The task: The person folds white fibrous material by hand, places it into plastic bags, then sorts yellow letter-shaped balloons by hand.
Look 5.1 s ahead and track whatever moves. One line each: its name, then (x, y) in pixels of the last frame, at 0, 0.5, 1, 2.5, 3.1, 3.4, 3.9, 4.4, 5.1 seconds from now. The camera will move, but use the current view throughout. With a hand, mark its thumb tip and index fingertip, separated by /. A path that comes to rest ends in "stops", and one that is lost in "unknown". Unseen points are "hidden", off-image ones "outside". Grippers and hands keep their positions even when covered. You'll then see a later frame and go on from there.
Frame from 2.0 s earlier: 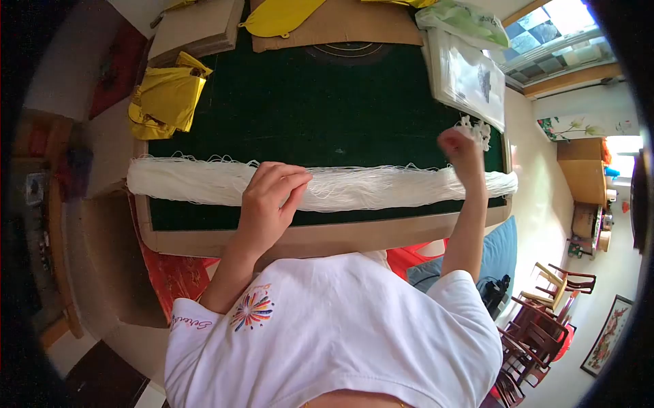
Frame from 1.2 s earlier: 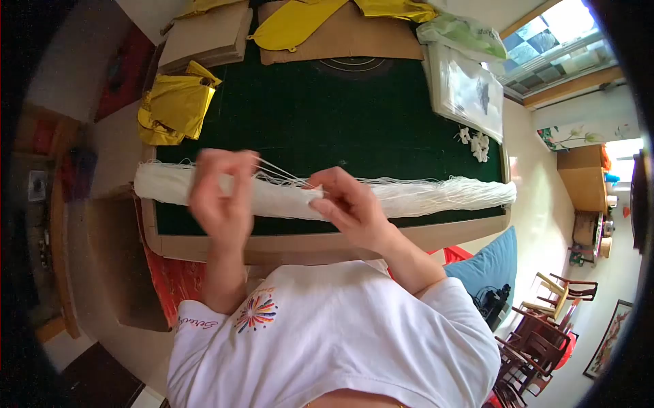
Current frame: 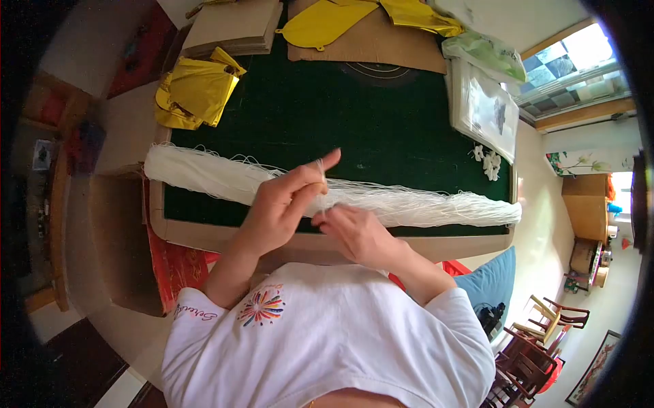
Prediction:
small white string bundle: (323, 184) (327, 203) (350, 231) (323, 201) (341, 211) (339, 188) (340, 198) (335, 205) (341, 186)
left hand: (319, 188)/(321, 188) (317, 193)/(323, 193) (321, 234)/(330, 233) (317, 234)/(329, 230) (332, 227)/(345, 207) (330, 199)/(343, 185) (335, 198)/(333, 208) (327, 179)/(330, 174) (330, 191)/(330, 185)
right hand: (327, 233)/(322, 222) (334, 225)/(333, 220) (354, 217)/(353, 214) (348, 225)/(343, 220) (353, 214)/(349, 209) (349, 204)/(347, 196) (346, 210)/(345, 199) (350, 218)/(347, 213) (346, 208)/(346, 203)

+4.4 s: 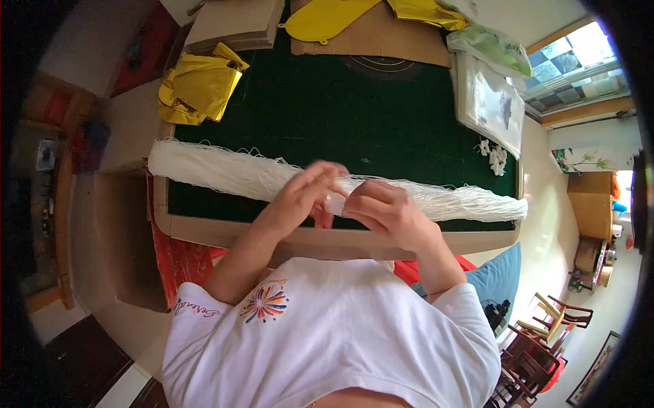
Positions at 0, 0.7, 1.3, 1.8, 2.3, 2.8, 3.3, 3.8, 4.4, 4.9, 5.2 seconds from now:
small white string bundle: (339, 198) (345, 180) (349, 192) (361, 171) (477, 147) stops
small white string bundle: hidden hidden hidden hidden hidden hidden (414, 173) (404, 179) (385, 174) (373, 171) (365, 171)
left hand: (332, 172)/(334, 168) (334, 185)/(334, 179) (346, 197)/(344, 192) (343, 180)/(347, 170) (318, 173)/(325, 165) (319, 175)/(326, 165) (319, 175)/(326, 166) (350, 188)/(356, 171) (349, 186)/(355, 173) (338, 174)/(341, 168) (337, 170)/(336, 162)
right hand: (354, 212)/(351, 206) (351, 202)/(350, 197) (354, 199)/(356, 193) (356, 182)/(356, 173) (481, 149)/(483, 147) (442, 181)/(442, 177) (440, 170)/(440, 166) (427, 171)/(426, 167) (414, 167)/(413, 162) (407, 170)/(405, 167) (400, 164)/(398, 160)

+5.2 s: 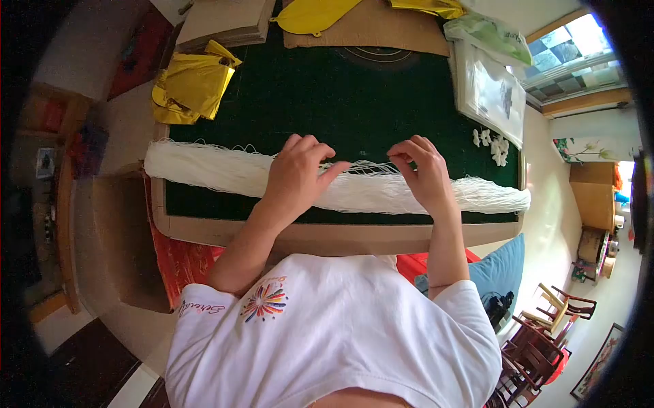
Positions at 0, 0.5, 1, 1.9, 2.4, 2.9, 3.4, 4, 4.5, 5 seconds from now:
small white string bundle: (363, 164) (360, 180) (335, 152) (336, 171) (324, 187) (346, 221) (351, 223) (341, 180) (348, 206) (345, 164)
left hand: (334, 164)/(332, 156) (352, 195)/(357, 192) (265, 150)/(249, 110) (331, 177)/(339, 173) (311, 189)/(323, 189) (339, 242)/(344, 248) (340, 231)/(346, 241) (333, 185)/(345, 185) (329, 215)/(347, 205) (340, 178)/(353, 162)
right hand: (399, 156)/(396, 152) (334, 217)/(334, 155) (368, 172)/(360, 171) (343, 220)/(337, 203) (338, 214)/(335, 209) (356, 199)/(356, 184) (359, 197)/(360, 188) (354, 215)/(347, 201) (371, 188)/(366, 177) (355, 191)/(350, 184)

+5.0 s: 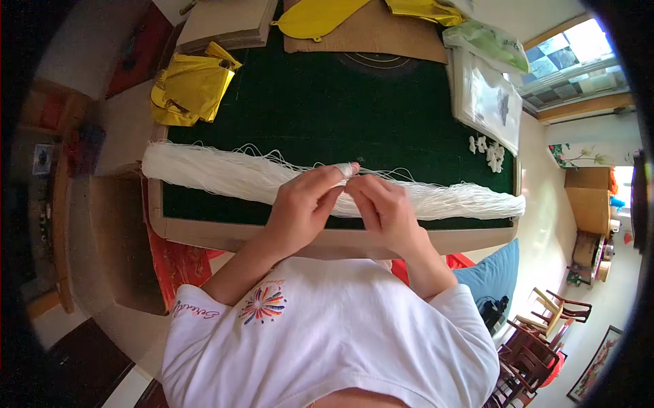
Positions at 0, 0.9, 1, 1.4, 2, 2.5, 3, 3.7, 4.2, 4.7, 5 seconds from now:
small white string bundle: (344, 170) (348, 195) (347, 193) (343, 190) (340, 204) (364, 222) (339, 190) (483, 146) (481, 159) stops
small white string bundle: hidden hidden hidden hidden hidden hidden hidden hidden hidden (352, 174) (289, 156)
left hand: (338, 184)/(352, 168) (341, 202)/(338, 200) (339, 199)/(336, 197) (339, 195)/(330, 178) (335, 187)/(343, 183) (349, 224)/(349, 220) (338, 187)/(338, 182) (331, 186)/(340, 173) (326, 178)/(333, 170) (349, 188)/(355, 176) (221, 138)/(224, 132)
right hand: (353, 197)/(349, 190) (350, 198)/(349, 185) (349, 198)/(347, 186) (350, 195)/(349, 185) (356, 202)/(356, 199) (361, 189)/(360, 185) (348, 201)/(348, 194) (484, 144)/(488, 142) (415, 170)/(418, 165) (351, 178)/(352, 162) (351, 184)/(349, 179)

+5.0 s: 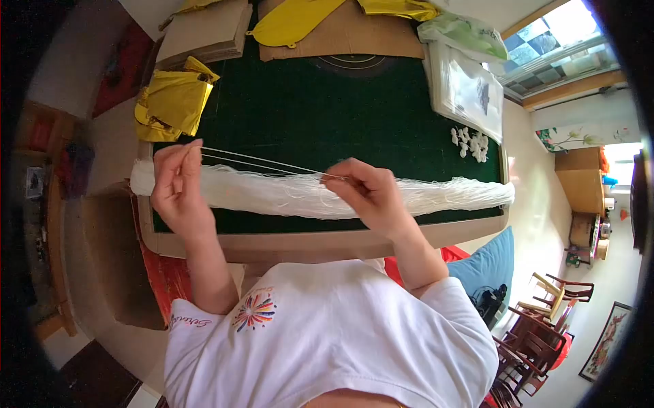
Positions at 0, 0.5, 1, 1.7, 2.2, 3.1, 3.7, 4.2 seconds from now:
small white string bundle: (266, 164) (313, 169) (254, 193) (302, 187) (291, 193) (302, 183) (304, 171) (326, 195)
left hand: (200, 151)/(201, 145) (298, 180)/(318, 171) (227, 164)/(237, 182) (291, 192)/(306, 206) (280, 211)/(297, 216) (302, 202)/(313, 193) (307, 186)/(316, 160) (323, 204)/(325, 202)
right hand: (330, 186)/(328, 181) (342, 182)/(332, 167) (314, 258)/(307, 250) (317, 212)/(313, 206) (318, 211)/(313, 198) (330, 209)/(322, 207) (332, 205)/(324, 200) (336, 195)/(331, 186)

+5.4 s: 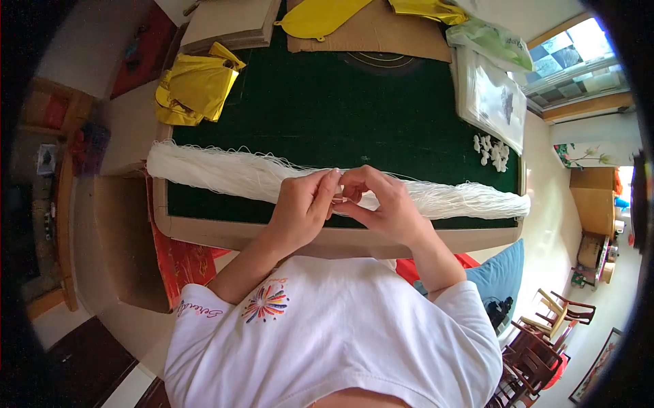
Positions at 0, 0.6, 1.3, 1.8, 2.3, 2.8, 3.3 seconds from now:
small white string bundle: (338, 188) (346, 197) (335, 180) (305, 176) (315, 211) (428, 168) (469, 124)
left hand: (337, 172)/(338, 194) (331, 162)/(343, 163) (323, 185)/(324, 183) (300, 183)/(300, 181) (311, 217)/(311, 211) (335, 240)/(342, 234) (174, 201)/(180, 184)
right hand: (338, 204)/(343, 185) (357, 199)/(360, 196) (339, 185)/(338, 180) (311, 206)/(310, 202) (318, 236)/(321, 233) (441, 168)/(440, 164) (467, 125)/(468, 110)

